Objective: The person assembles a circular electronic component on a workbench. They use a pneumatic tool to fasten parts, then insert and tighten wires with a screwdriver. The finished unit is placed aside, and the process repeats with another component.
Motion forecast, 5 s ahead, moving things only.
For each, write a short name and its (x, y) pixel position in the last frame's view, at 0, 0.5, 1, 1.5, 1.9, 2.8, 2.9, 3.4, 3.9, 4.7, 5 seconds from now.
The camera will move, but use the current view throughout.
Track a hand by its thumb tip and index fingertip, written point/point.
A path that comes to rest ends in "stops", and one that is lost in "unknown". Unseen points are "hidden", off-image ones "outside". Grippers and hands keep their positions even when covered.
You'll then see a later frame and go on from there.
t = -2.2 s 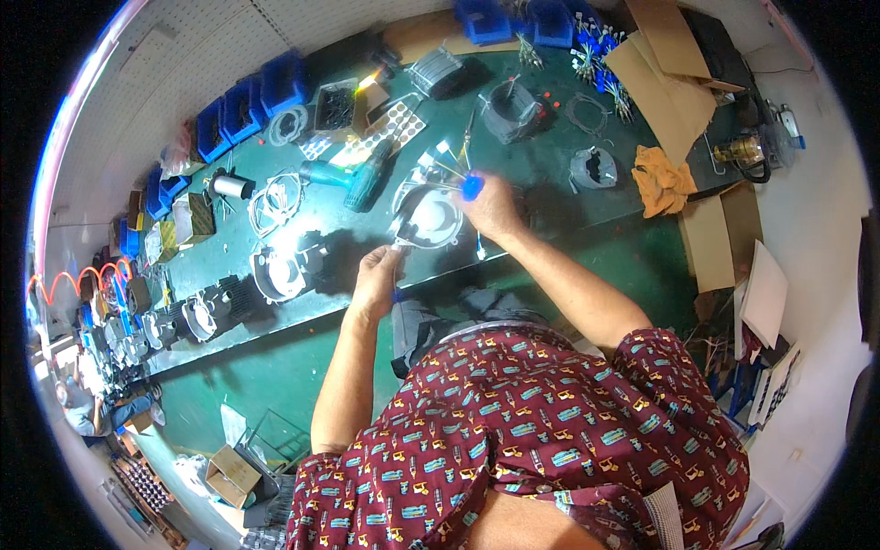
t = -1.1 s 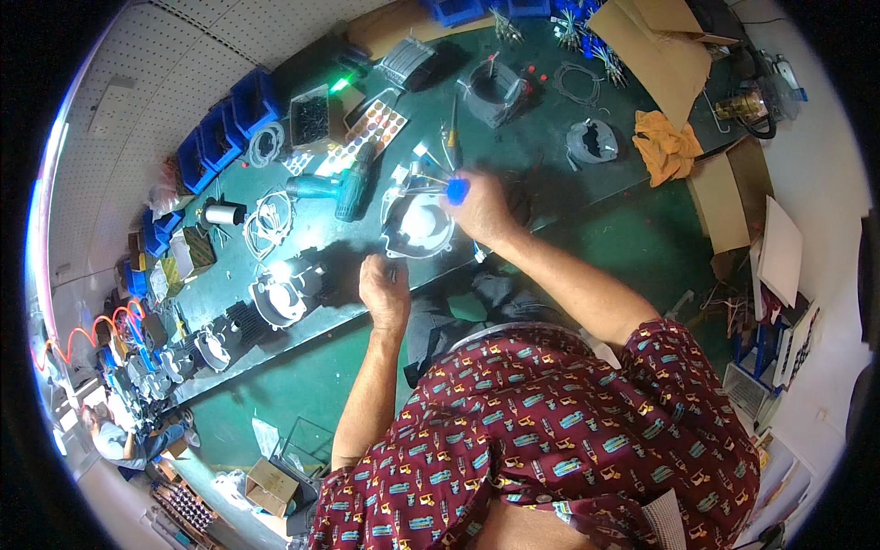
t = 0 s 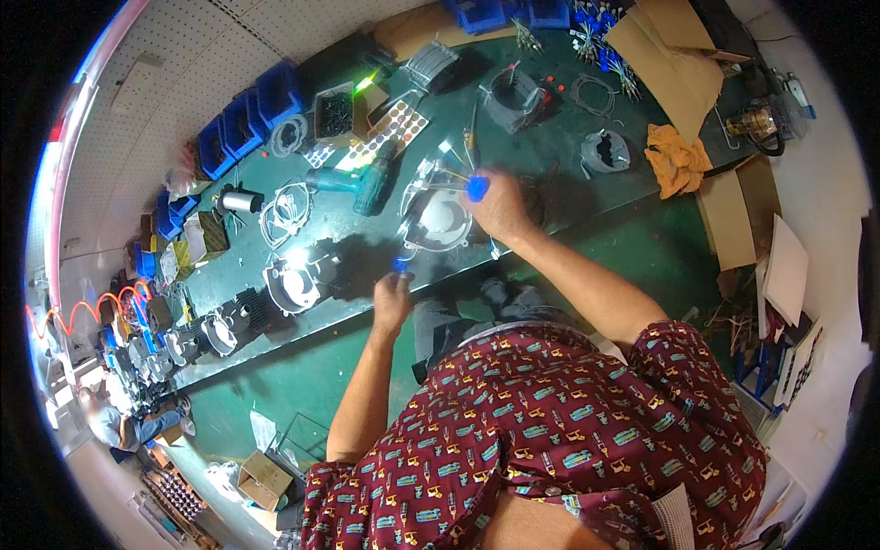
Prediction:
finned aluminium housing: (437, 217) (437, 219) (437, 217) (437, 218) (437, 218) (444, 199) (449, 187) (476, 178) (473, 178) (454, 204) (433, 226)
bunch of blue-capped wires: (477, 188) (476, 190) (475, 191) (477, 189) (477, 191) (485, 168) (498, 147) (527, 122) (524, 127) (505, 171) (477, 204)
blue-capped sensor wire: (400, 265) (448, 285) (396, 277) (449, 289) (407, 258) (412, 247) (413, 249) (443, 255) (438, 248) (420, 249) (412, 268)
left hand: (407, 276)/(411, 282) (440, 298)/(438, 299) (398, 298)/(400, 293) (424, 275)/(431, 262) (412, 253)/(414, 263) (413, 254)/(411, 266) (414, 258)/(410, 271) (443, 260)/(441, 272) (439, 253)/(436, 264) (421, 254)/(424, 260) (413, 270)/(419, 280)
right hand: (459, 194)/(471, 188) (460, 196)/(468, 182) (462, 195)/(470, 185) (461, 196)/(471, 188) (461, 195)/(471, 186) (468, 175)/(478, 175) (478, 157)/(490, 161) (506, 140)/(510, 138) (500, 140)/(503, 143) (481, 178)/(486, 175) (462, 207)/(460, 193)

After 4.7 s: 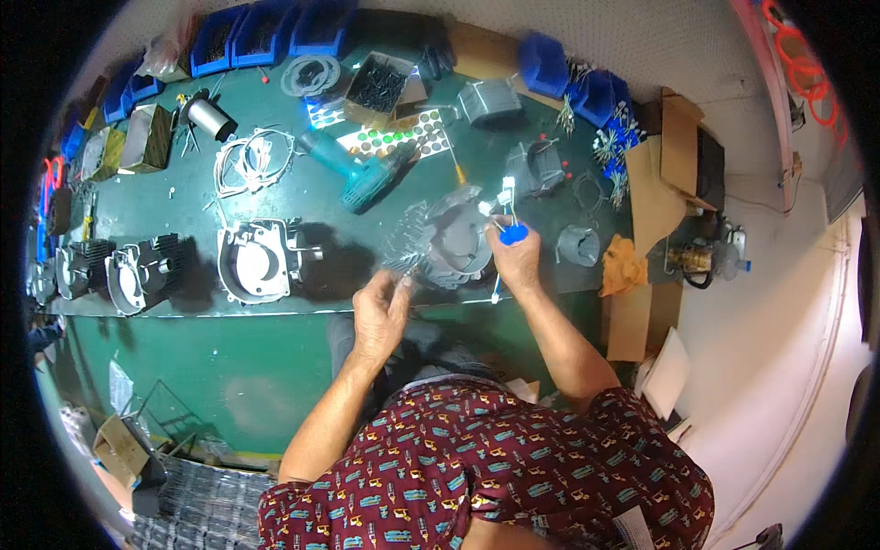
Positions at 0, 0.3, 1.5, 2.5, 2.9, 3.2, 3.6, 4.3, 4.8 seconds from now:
finned aluminium housing: (448, 241) (430, 257) (427, 259) (426, 258) (426, 257) (425, 259) (425, 258) (424, 260) (431, 252)
bunch of blue-capped wires: (513, 234) (482, 255) (477, 255) (475, 253) (474, 253) (473, 253) (471, 253) (469, 252) (486, 244)
blue-capped sensor wire: (407, 275) (387, 291) (380, 284) (370, 341) (379, 291) (364, 329) (373, 284) (314, 333) (331, 327)
left hand: (407, 282)/(404, 288) (390, 293)/(388, 305) (386, 288)/(382, 301) (381, 283)/(387, 294) (382, 286)/(379, 290) (378, 283)/(380, 288) (382, 286)/(377, 295) (379, 290)/(382, 288) (399, 283)/(396, 280)
right hand: (488, 229)/(492, 228) (465, 251)/(471, 237) (465, 248)/(469, 239) (461, 248)/(468, 237) (459, 248)/(470, 241) (458, 247)/(470, 240) (458, 247)/(465, 237) (459, 246)/(467, 240) (471, 238)/(475, 228)

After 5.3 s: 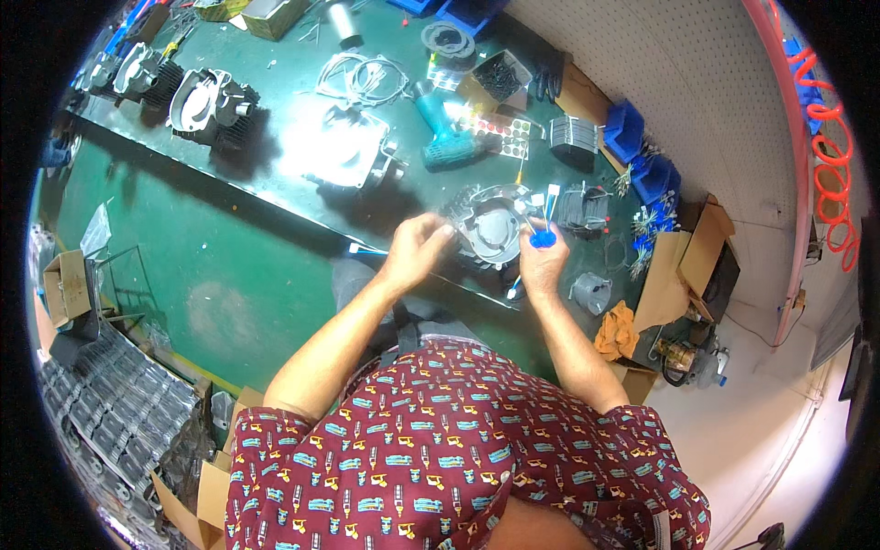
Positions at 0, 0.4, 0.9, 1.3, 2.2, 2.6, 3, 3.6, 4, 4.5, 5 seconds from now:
bunch of blue-capped wires: (542, 238) (537, 239) (525, 239) (518, 238) (513, 237) (512, 235) stops
blue-capped sensor wire: (371, 252) (354, 260) (432, 230) (425, 230) (408, 276) (420, 241) (400, 275) (405, 274) (426, 246) (405, 275) (406, 276)
left hand: (450, 235)/(451, 236) (439, 234)/(441, 234) (428, 231)/(419, 231) (417, 225)/(417, 230) (429, 235)/(426, 243) (420, 238)/(413, 236) (428, 237)/(426, 249) stops
right hand: (525, 229)/(531, 224) (521, 230)/(528, 226) (514, 232)/(523, 227) (509, 231)/(519, 227) (505, 230)/(515, 225) (506, 229)/(515, 225) (503, 228)/(513, 225) (506, 226)/(514, 224) stops

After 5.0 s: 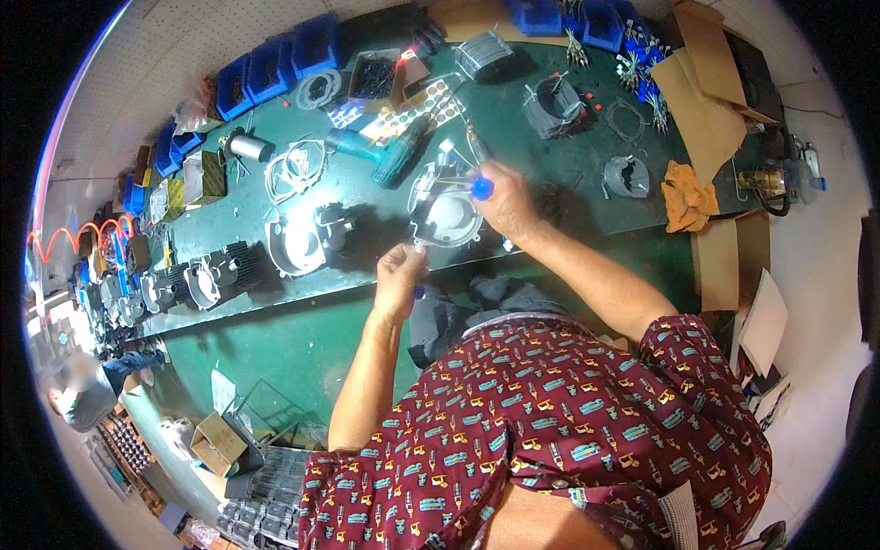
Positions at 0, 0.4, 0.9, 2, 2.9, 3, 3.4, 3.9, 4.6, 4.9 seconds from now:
finned aluminium housing: (305, 239) (305, 239) (305, 239) (305, 239) (305, 239) (305, 239) (305, 239) (330, 227) (326, 230) (325, 233)
bunch of blue-capped wires: (481, 188) (483, 190) (478, 189) (478, 187) (530, 176) (523, 183) (400, 249) (378, 230) (342, 207) (341, 210)
blue-capped sensor wire: (418, 291) (405, 295) (432, 265) (366, 266) (426, 304) (426, 304) (426, 304) (426, 304) hidden hidden
blue-capped sensor wire: hidden hidden hidden hidden hidden hidden (337, 290) (277, 234) (296, 272) (298, 309)
left hand: (423, 248)/(423, 257) (418, 291)/(399, 272) (437, 278)/(441, 284) (366, 277)/(373, 280) (417, 230)/(426, 213) (430, 212)/(444, 199) (299, 232)/(312, 233) (278, 242)/(284, 244) (295, 276)/(300, 284) (299, 264)/(306, 272)
right hand: (473, 187)/(478, 179) (472, 187)/(480, 180) (468, 189)/(476, 182) (470, 186)/(476, 178) (489, 187)/(482, 170) (481, 198)/(475, 180) (355, 268)/(350, 259) (350, 226)/(362, 210) (330, 207)/(326, 188) (327, 210)/(324, 189)

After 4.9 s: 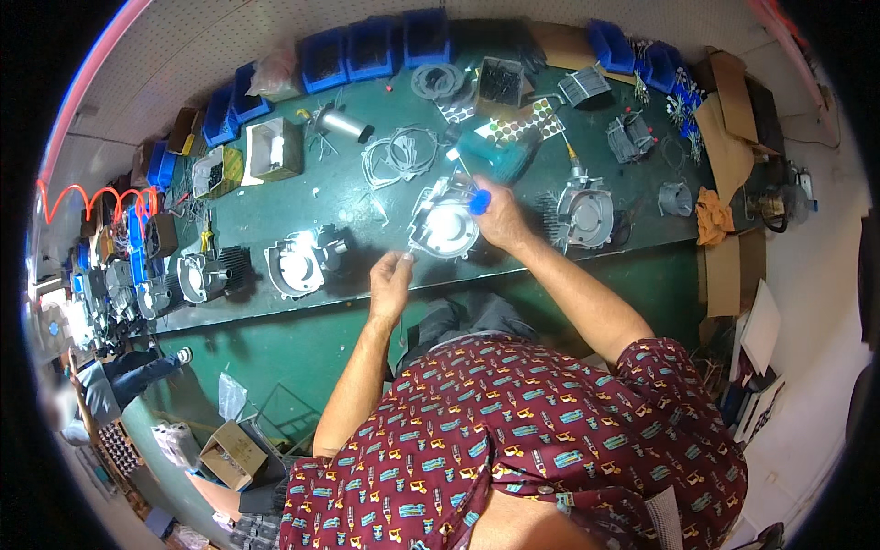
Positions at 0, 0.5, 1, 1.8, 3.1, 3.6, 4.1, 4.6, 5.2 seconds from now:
blue-capped sensor wire: (403, 302) (412, 303) (411, 263) (409, 304) (414, 303) (411, 302) (403, 277) (458, 286) (418, 265)
left hand: (409, 254)/(414, 263) (410, 249)/(417, 257) (414, 254)/(419, 259) (413, 250)/(417, 253) (418, 246)/(417, 257) (413, 249)/(418, 256) (419, 273)/(401, 250) (457, 297)/(450, 300) (417, 275)/(421, 284)

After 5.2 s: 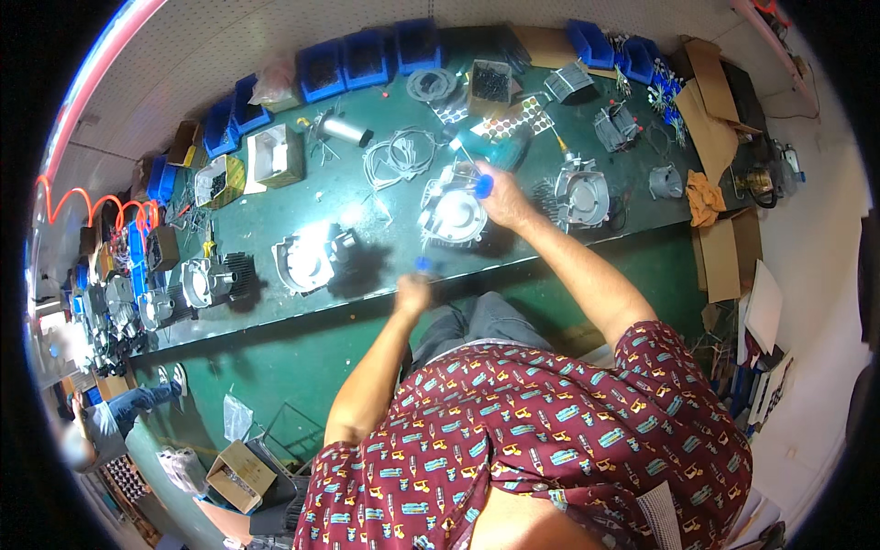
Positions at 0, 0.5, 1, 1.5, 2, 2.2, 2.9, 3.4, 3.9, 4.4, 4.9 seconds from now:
finned aluminium housing: (311, 258) (311, 258) (311, 258) (311, 258) (311, 258) (311, 258) (334, 252) stops
bunch of blue-capped wires: (483, 186) (472, 185) (464, 177) (535, 129) (433, 171) (373, 186) (377, 229) (359, 210) stops
blue-capped sensor wire: (424, 264) (417, 273) (454, 278) (424, 308) stops
blue-capped sensor wire: hidden hidden hidden hidden (409, 219) (348, 227) (247, 281) (287, 303) (290, 300) (290, 295) (302, 280)
left hand: (423, 275)/(427, 284) (420, 286)/(415, 290) (450, 300)/(444, 298) (409, 293)/(391, 267) (390, 252)/(388, 236) (328, 254)/(330, 242) (251, 267)/(261, 266) (282, 313)/(286, 306) (286, 306)/(290, 299) (287, 301)/(291, 294) (301, 282)/(307, 288)
right hand: (469, 185)/(463, 166) (462, 180)/(458, 167) (458, 174)/(451, 162) (502, 131)/(496, 125) (397, 178)/(390, 170) (337, 204)/(345, 197) (350, 246)/(378, 229) (341, 235)/(347, 214) stops

